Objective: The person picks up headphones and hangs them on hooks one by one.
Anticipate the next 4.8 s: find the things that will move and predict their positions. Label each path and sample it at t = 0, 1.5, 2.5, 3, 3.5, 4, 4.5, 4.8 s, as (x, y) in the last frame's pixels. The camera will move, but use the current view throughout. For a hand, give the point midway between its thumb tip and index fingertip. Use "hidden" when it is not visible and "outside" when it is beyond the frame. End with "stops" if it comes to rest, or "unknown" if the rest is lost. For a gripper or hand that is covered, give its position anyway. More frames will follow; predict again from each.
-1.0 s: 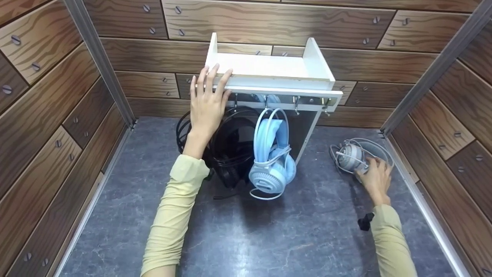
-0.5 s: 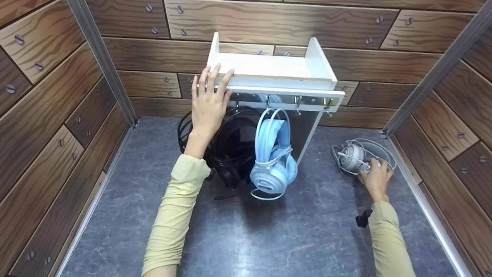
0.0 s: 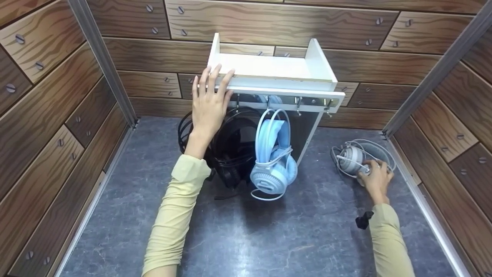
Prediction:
gray and white headphones: (361, 158) (348, 171) (338, 184) (334, 191) stops
right hand: (365, 172) (355, 186) (348, 199) (345, 207) (346, 203) (366, 179) (363, 182) (366, 186)

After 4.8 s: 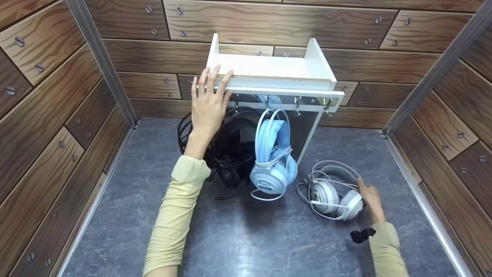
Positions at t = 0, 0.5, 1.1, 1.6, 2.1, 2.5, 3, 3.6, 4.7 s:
gray and white headphones: (334, 192) (333, 194) (336, 196) (337, 194) (337, 188) (343, 189) (341, 182) (319, 164) (312, 158)
right hand: (367, 185) (369, 184) (372, 185) (372, 179) (371, 169) (375, 168) (373, 160) (347, 139) (333, 133)

